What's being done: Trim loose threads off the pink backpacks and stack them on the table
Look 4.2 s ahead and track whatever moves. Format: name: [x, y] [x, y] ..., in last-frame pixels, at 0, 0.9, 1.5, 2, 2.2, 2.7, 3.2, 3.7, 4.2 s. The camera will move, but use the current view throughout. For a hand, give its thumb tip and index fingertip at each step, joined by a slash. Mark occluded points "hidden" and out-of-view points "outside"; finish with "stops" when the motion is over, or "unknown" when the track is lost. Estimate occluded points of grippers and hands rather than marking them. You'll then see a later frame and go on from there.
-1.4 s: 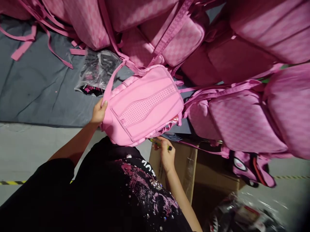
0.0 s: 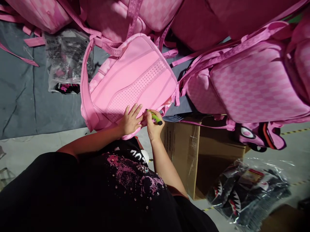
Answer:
pink backpack with perforated back panel: [129, 88] [129, 88] [129, 88] [129, 88] [129, 88] [129, 88] [129, 88] [129, 88] [136, 87]
green pen-shaped tool: [155, 118] [156, 117] [157, 116] [156, 117] [155, 116] [155, 116] [154, 117] [161, 118] [157, 124]
left hand: [142, 126]/[146, 114] [142, 125]/[144, 115] [141, 124]/[144, 115] [141, 123]/[144, 115] [141, 123]/[144, 115] [141, 124]/[144, 115] [141, 123]/[145, 114] [140, 122]/[144, 113] [146, 104]/[156, 100]
right hand: [150, 111]/[149, 110] [150, 112]/[149, 110] [150, 112]/[149, 110] [150, 111]/[149, 110] [150, 111]/[149, 110] [149, 112]/[148, 109] [147, 112]/[147, 110] [152, 113]/[151, 112] [151, 119]/[162, 116]

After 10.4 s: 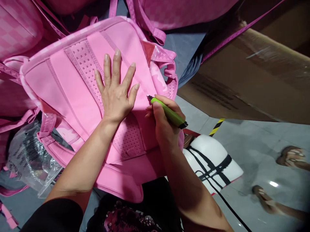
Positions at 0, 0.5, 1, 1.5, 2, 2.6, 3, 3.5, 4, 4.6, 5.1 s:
green pen-shaped tool: [168, 112] [159, 110] [168, 112] [164, 110] [203, 129] [230, 143] [122, 224] [129, 199] [185, 132] [159, 121] [157, 118]
left hand: [141, 86]/[137, 66] [141, 86]/[137, 66] [139, 86]/[136, 66] [140, 84]/[137, 66] [138, 85]/[133, 65] outside [53, 206]/[39, 206] [65, 206]/[39, 205] [158, 142]/[143, 118] [160, 134]/[147, 112] [158, 134]/[147, 114]
right hand: [155, 102]/[155, 97] [145, 103]/[146, 98] [153, 103]/[150, 99] [147, 102]/[146, 99] [189, 114]/[183, 111] [218, 149]/[197, 126] outside/[115, 200] [116, 218]/[120, 179] [177, 140]/[172, 119] [156, 123]/[145, 109] [155, 123]/[142, 110]

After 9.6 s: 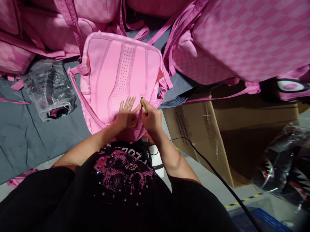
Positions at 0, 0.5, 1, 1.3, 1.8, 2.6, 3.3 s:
green pen-shaped tool: [144, 106] [144, 105] [145, 106] [144, 105] [154, 114] [72, 121] [50, 108]
left hand: [138, 119]/[140, 105] [138, 119]/[140, 105] [138, 119]/[140, 105] [138, 119]/[140, 105] [140, 119]/[144, 107] [43, 115]/[43, 109] [70, 117]/[63, 107]
right hand: [143, 107]/[141, 98] [143, 107]/[141, 98] [143, 108]/[141, 98] [143, 107]/[141, 99] [152, 118]/[154, 108] [61, 126]/[65, 118] [70, 127]/[66, 120]

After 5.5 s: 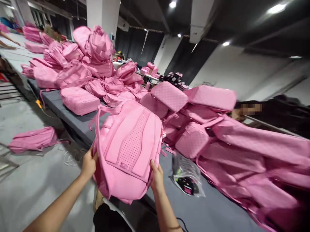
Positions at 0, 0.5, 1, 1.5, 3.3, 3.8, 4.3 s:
pink backpack with perforated back panel: [128, 150] [106, 125] [92, 110] stops
pink patterned backpack: [33, 140] [33, 140] [33, 140] [33, 140] [9, 115] [13, 66] [83, 78]
orange air blow gun with hose: [39, 103] [39, 103] [39, 103] [39, 103] [57, 74] [77, 93] [72, 139]
left hand: [99, 149]/[99, 144] [66, 132]/[64, 133] [24, 147]/[22, 150] [30, 155]/[31, 159] [17, 103]/[18, 107] [5, 38]/[5, 43] [80, 77]/[83, 73]

